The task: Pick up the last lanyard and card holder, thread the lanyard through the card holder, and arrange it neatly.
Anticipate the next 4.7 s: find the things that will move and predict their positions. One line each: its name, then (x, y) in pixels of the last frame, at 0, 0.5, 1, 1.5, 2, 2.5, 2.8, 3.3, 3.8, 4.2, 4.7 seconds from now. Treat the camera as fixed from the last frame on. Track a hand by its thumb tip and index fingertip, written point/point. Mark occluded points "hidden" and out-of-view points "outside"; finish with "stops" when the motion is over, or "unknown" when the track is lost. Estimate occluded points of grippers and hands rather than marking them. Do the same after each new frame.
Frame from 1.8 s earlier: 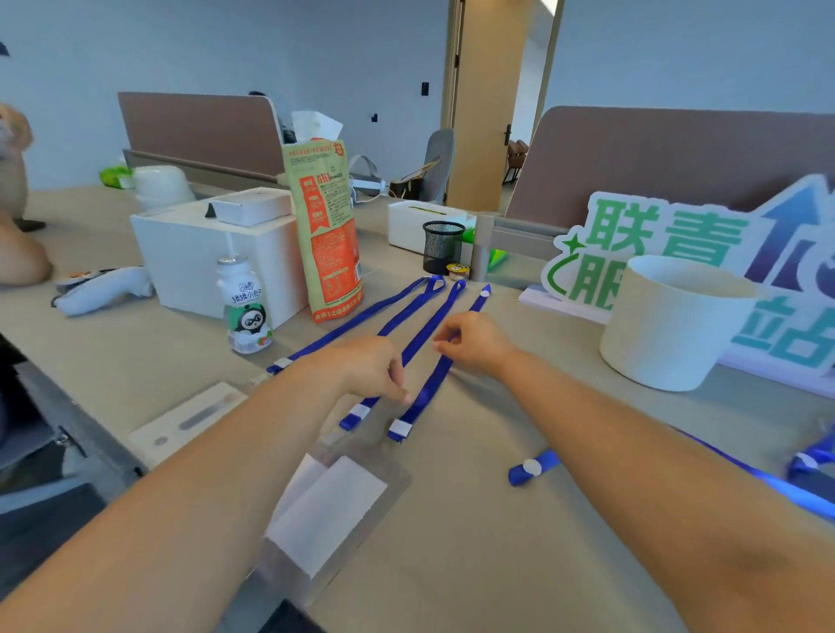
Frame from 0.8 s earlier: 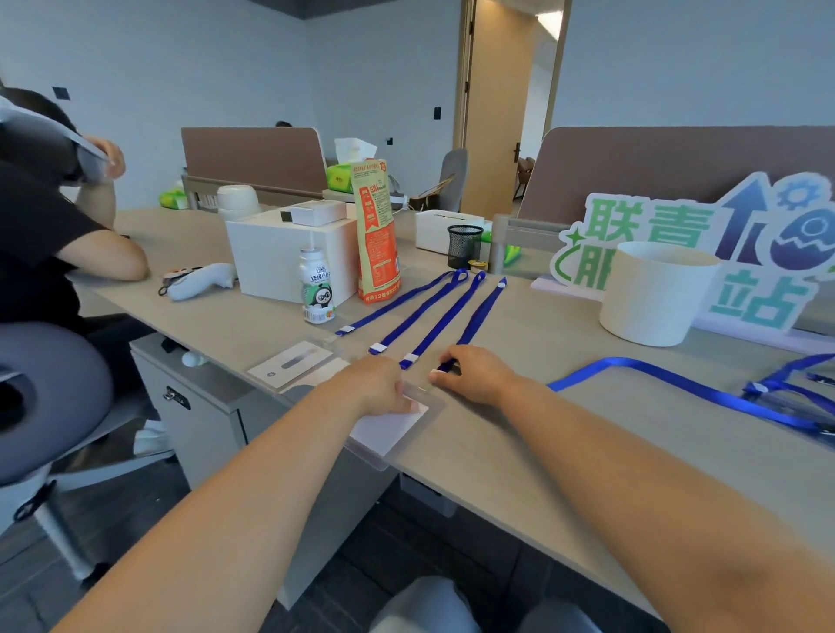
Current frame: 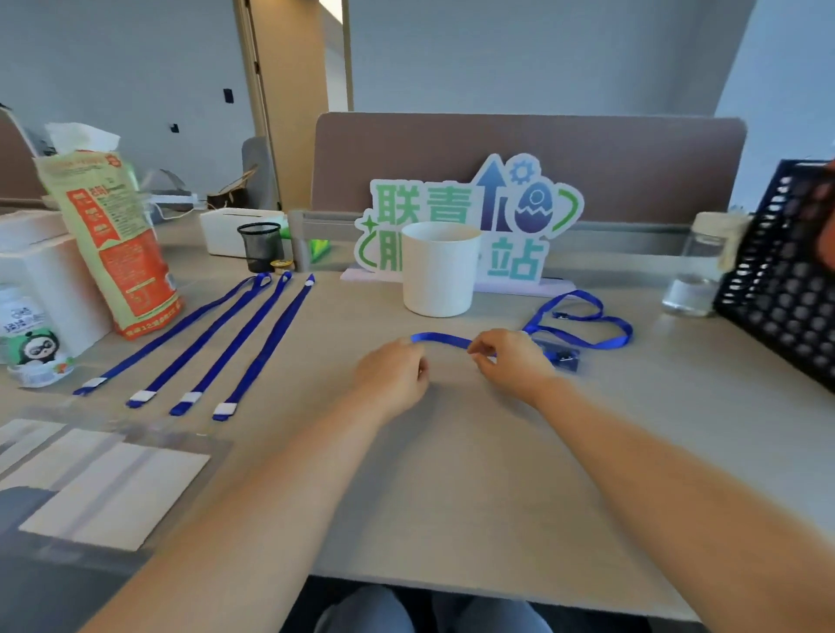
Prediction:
blue lanyard with white clip: (437, 338) (422, 335) (406, 359) (417, 359) (499, 303) (492, 322) (473, 372) (500, 407) stops
clear card holder with dark blue card: (560, 356) (532, 357) (520, 378) (491, 372) (498, 364) (536, 338) (534, 337) (540, 329) (515, 339) (496, 328) (513, 338)
left hand: (422, 364)/(424, 366) (509, 363)/(511, 345) (507, 357)/(503, 361) (468, 302)/(478, 313) (472, 286)/(482, 298) (482, 314)/(487, 327) (515, 335)/(501, 344) (537, 373)/(540, 388) (508, 329)/(506, 328) (503, 338)/(496, 326) (512, 343)/(506, 331)
right hand: (478, 353)/(471, 353) (564, 363)/(572, 359) (554, 363)/(575, 361) (546, 365)/(536, 337) (538, 371)/(530, 348) (555, 343)/(546, 338) (558, 331)/(545, 325) (558, 331)/(556, 326) (557, 353)/(558, 334) (545, 339)/(559, 328) (539, 348)/(534, 344)

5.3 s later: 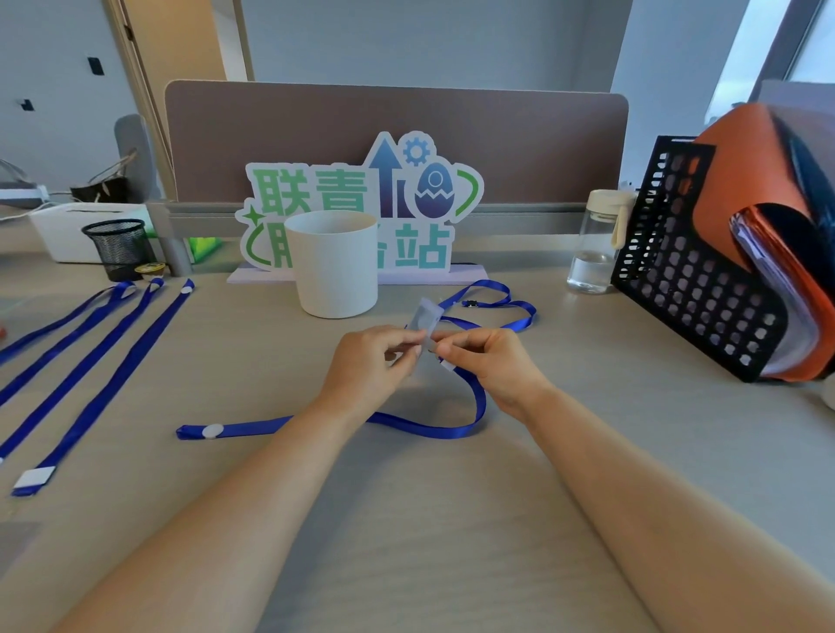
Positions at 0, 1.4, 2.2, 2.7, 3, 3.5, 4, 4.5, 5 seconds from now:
blue lanyard with white clip: (398, 424) (393, 422) (392, 423) (379, 419) (374, 416) (372, 420) (407, 397) (409, 341) (387, 345)
clear card holder with dark blue card: (423, 321) (400, 324) (393, 324) (401, 338) (393, 348) (319, 403) (332, 432) (337, 392) (338, 387)
left hand: (416, 347)/(428, 330) (419, 350)/(426, 353) (416, 344)/(427, 349) (403, 337)/(407, 311) (401, 351)/(414, 315) (375, 343)/(358, 373) (381, 401)/(379, 398) (380, 322)/(384, 322) (376, 307)/(384, 302)
right hand: (437, 348)/(430, 348) (433, 348)/(424, 349) (433, 348)/(421, 344) (431, 346)/(422, 352) (427, 352)/(424, 359) (448, 327)/(441, 337) (507, 313)/(496, 317) (466, 320)/(462, 327) (413, 332)/(419, 342)

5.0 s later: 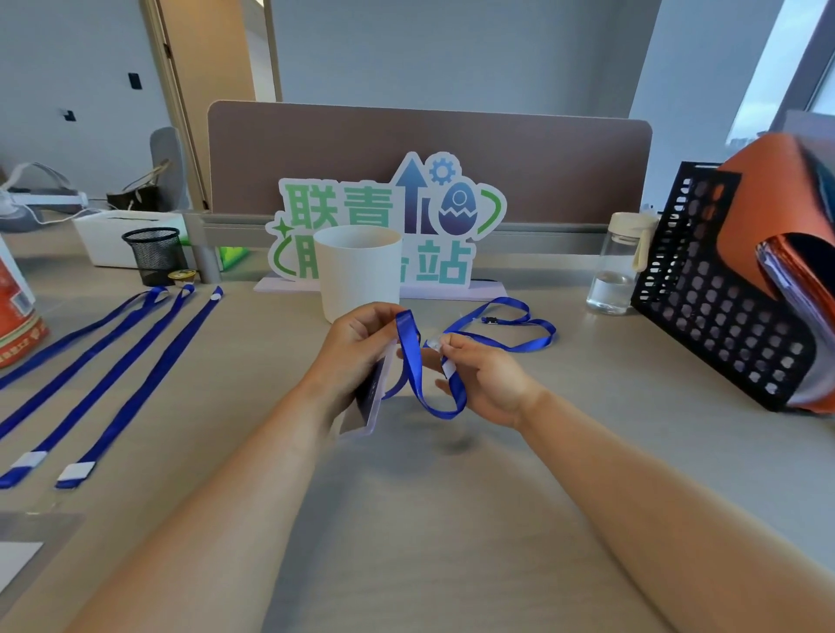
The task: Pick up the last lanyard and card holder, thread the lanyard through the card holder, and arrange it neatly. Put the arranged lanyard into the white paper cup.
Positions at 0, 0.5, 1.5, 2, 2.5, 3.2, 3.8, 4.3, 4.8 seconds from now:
blue lanyard with white clip: (412, 359) (408, 374) (317, 214) (330, 241) hidden hidden hidden hidden hidden
blue lanyard with black buckle: (502, 322) (502, 322) (502, 322) (502, 322) (502, 322) (502, 322) (483, 312) (469, 333) (473, 319)
clear card holder with dark blue card: (365, 398) (359, 393) (300, 319) (306, 317) (333, 325) (415, 336) (405, 346) (402, 341) (396, 323)
left hand: (403, 321)/(413, 317) (370, 322)/(399, 325) (292, 241)/(285, 278) (303, 247)/(293, 280) (326, 249)/(313, 285) (430, 341)/(420, 323) (423, 345)/(411, 333) (420, 344)/(406, 333) (418, 322)/(401, 316)
right hand: (438, 347)/(444, 357) (427, 352)/(419, 349) (362, 184)/(358, 180) (375, 224)/(360, 226) (347, 296)/(350, 306) (450, 331)/(449, 336) (478, 354)/(468, 356) (474, 330)/(474, 336) (470, 305)/(472, 312)

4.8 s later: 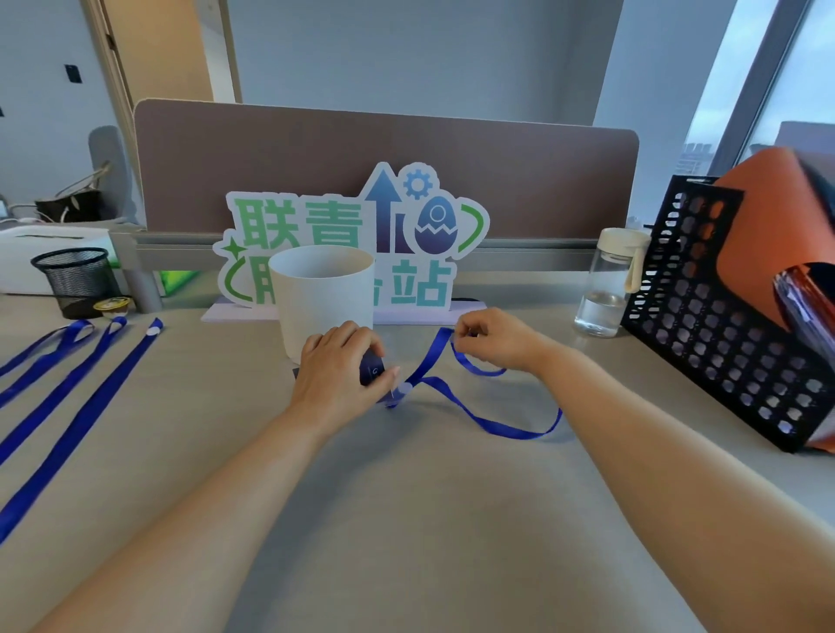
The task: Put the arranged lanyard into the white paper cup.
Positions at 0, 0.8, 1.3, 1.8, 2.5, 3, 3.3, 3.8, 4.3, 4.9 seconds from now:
blue lanyard with black buckle: (470, 389) (465, 394) (451, 419) (452, 429) (449, 431) (448, 432) (445, 432) stops
clear card holder with dark blue card: (370, 369) (359, 347) (361, 367) (363, 370) (356, 378) (356, 369) (356, 370) (354, 367) (357, 367) (357, 389)
left hand: (396, 367)/(375, 360) (380, 342)/(364, 324) (383, 368)/(368, 350) (395, 382)/(375, 357) (389, 376)/(367, 363) (388, 365)/(360, 335) (393, 367)/(381, 367) (391, 364)/(386, 368) (390, 367)/(379, 367) (387, 370)/(377, 376)
right hand: (456, 343)/(458, 350) (428, 288)/(413, 300) (403, 345)/(401, 348) (401, 352)/(396, 362) (398, 362)/(395, 369) (390, 376)/(389, 362) (388, 374)/(388, 367) (386, 372)/(387, 369) stops

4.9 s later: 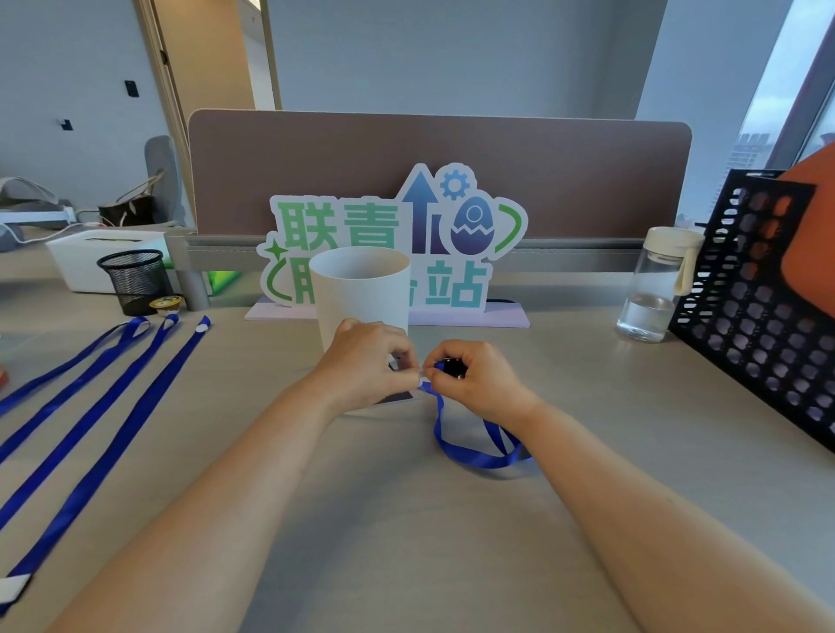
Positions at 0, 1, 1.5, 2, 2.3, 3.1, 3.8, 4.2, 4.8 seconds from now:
blue lanyard with black buckle: (476, 436) (440, 401) (386, 412) (266, 446) (230, 438) (194, 344) (249, 275) (271, 294) (248, 311)
clear card holder with dark blue card: (394, 389) (274, 447) (104, 519) outside outside outside outside outside outside
left hand: (424, 371)/(415, 377) (352, 366)/(362, 361) (244, 379)/(264, 380) (91, 391)/(107, 415) (25, 408)/(45, 434) (7, 277)/(21, 324) (39, 226)/(75, 255) (53, 236)/(75, 254) outside
right hand: (428, 372)/(422, 376) (405, 357)/(401, 346) (314, 382)/(331, 361) (195, 399)/(191, 402) (147, 393)/(142, 418) (146, 324)/(137, 360) (283, 277)/(286, 320) (312, 277)/(333, 320) (335, 311)/(361, 341)

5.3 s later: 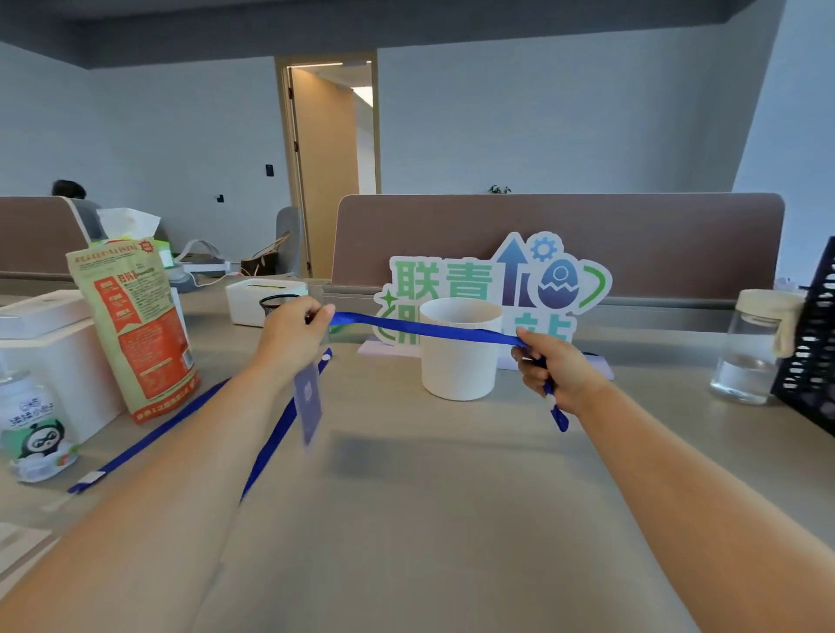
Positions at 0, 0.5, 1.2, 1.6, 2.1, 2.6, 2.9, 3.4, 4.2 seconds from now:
blue lanyard with black buckle: (450, 333) (530, 370) (554, 374) (559, 387) (562, 383) (531, 373) (538, 382) (543, 388) (533, 371)
clear card holder with dark blue card: (308, 401) (391, 411) (427, 424) (395, 417) stops
left hand: (330, 302)/(326, 323) (432, 345)/(423, 361) (439, 375)/(439, 391) (553, 391)/(568, 375) (537, 370)/(536, 394) (500, 348)/(499, 371) (505, 370)/(502, 393) (507, 383)/(501, 406) (506, 361)/(508, 377)
right hand: (520, 329)/(532, 351) (601, 367)/(621, 389) (631, 387)/(634, 400) (612, 383)/(615, 387) (605, 409)/(605, 405) (584, 427)/(584, 418) (619, 379)/(595, 373) (595, 366)/(601, 367) (611, 392)/(603, 388)

